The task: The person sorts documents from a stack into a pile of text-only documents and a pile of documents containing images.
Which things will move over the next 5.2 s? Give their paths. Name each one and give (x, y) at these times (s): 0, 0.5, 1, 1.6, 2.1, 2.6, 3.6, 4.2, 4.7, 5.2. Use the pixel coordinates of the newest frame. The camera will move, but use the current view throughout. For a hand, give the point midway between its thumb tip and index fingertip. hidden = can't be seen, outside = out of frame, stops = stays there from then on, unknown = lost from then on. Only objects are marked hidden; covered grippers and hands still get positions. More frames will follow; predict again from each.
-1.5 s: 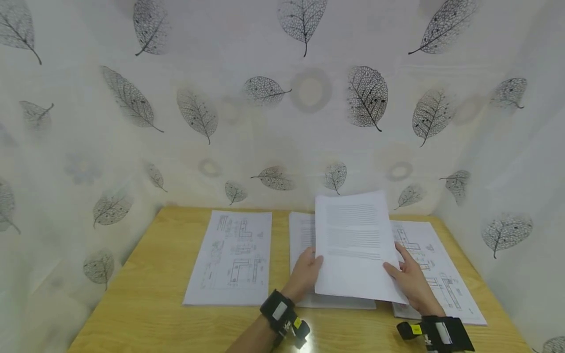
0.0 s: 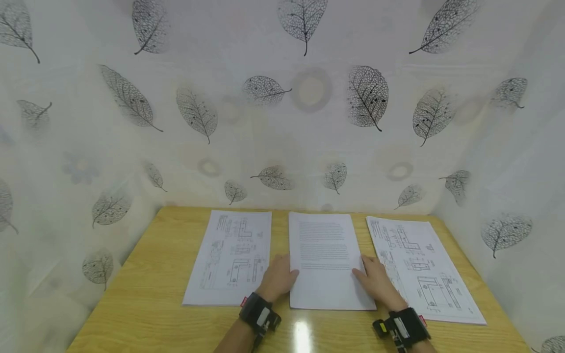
technical drawing sheet with red stamp: (418, 264) (418, 264) (418, 264) (421, 262) (420, 260) (406, 257) (391, 258) (382, 248) (356, 244) (339, 239)
left hand: (294, 266) (293, 262) (301, 261) (331, 271) (362, 280) (385, 274) (364, 267) (344, 258) (319, 255) (302, 248)
right hand: (359, 262) (359, 263) (386, 262) (393, 266) (400, 261) (389, 259) (397, 265) (415, 259) (394, 246) (372, 248)

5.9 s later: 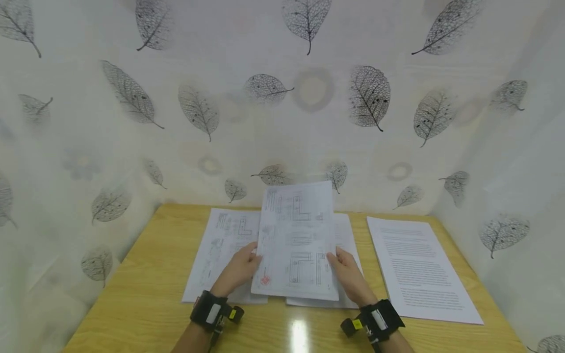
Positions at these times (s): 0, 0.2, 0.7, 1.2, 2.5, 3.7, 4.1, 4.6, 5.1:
technical drawing sheet with red stamp: (297, 239) (285, 240) (273, 239) (254, 243) (233, 252) stops
text-only paper sheet: (418, 265) (418, 265) (418, 265) (418, 265) (418, 265) (418, 265) (418, 265) (418, 265) (445, 271)
left hand: (261, 249) (250, 252) (237, 249) (216, 249) (196, 263) (217, 247) (248, 253) (293, 260) (344, 272)
right hand: (326, 250) (314, 249) (302, 247) (281, 249) (262, 262) (302, 249) (345, 251) (390, 264) (392, 269)

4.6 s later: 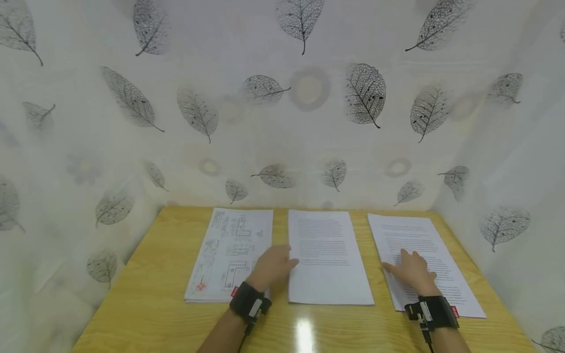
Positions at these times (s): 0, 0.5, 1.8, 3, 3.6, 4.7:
text-only paper sheet: (418, 261) (419, 258) (406, 255) (362, 242) (349, 239) (329, 249)
left hand: (294, 258) (344, 269) (376, 275) (330, 256) (315, 253) (295, 257)
right hand: (391, 259) (392, 265) (383, 259) (395, 249) (382, 249) (360, 255)

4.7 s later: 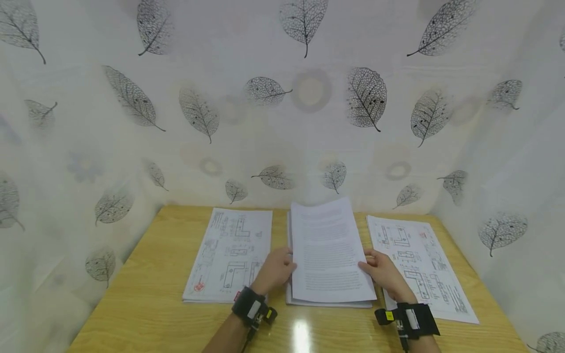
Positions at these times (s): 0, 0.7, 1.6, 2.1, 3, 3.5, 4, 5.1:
technical drawing sheet with red stamp: (417, 263) (417, 263) (417, 263) (417, 263) (424, 261) (417, 255) (409, 251) (385, 240)
left hand: (294, 258) (291, 265) (291, 270) (293, 259) (362, 284) (386, 276) (384, 277) (359, 265)
right hand: (359, 257) (358, 262) (356, 270) (372, 261) (398, 265) (398, 264) (390, 264) (422, 268)

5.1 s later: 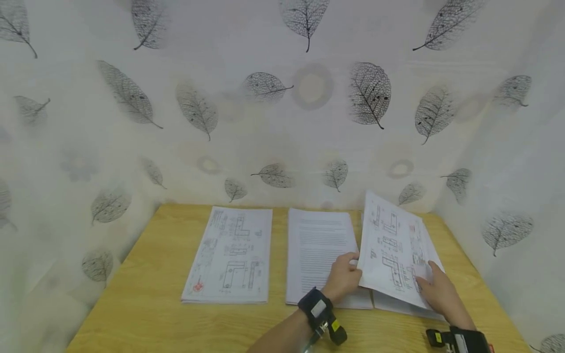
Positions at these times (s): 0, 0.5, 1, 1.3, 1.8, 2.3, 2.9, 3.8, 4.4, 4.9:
technical drawing sheet with red stamp: (395, 250) (388, 246) (371, 246) (356, 247) (333, 244) (314, 245) (289, 243) (243, 242) (233, 249) (233, 252)
left hand: (361, 265) (351, 261) (333, 263) (320, 265) (297, 266) (278, 266) (252, 261) (203, 257) (191, 264) (189, 268)
right hand: (425, 268) (424, 266) (411, 258) (392, 255) (366, 250) (347, 250) (322, 252) (275, 257) (263, 258) (265, 265)

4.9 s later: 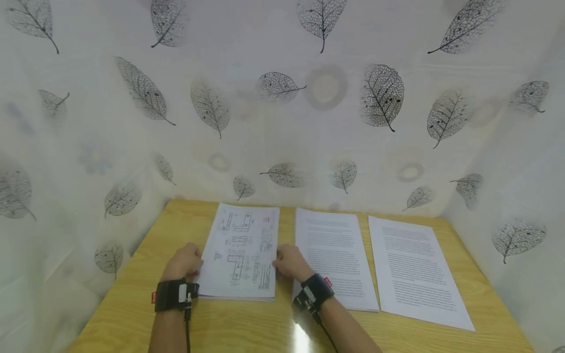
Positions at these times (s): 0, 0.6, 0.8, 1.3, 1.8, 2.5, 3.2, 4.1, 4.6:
text-only paper sheet: (415, 268) (415, 268) (415, 268) (415, 268) (415, 268) (415, 266) (416, 265) (416, 268) (393, 257)
left hand: (198, 264) (200, 260) (201, 259) (216, 249) (249, 253) (284, 254) (326, 260) (378, 272) (363, 274)
right hand: (272, 263) (271, 268) (271, 269) (302, 251) (364, 251) (383, 271) (375, 258) (378, 252) (359, 247)

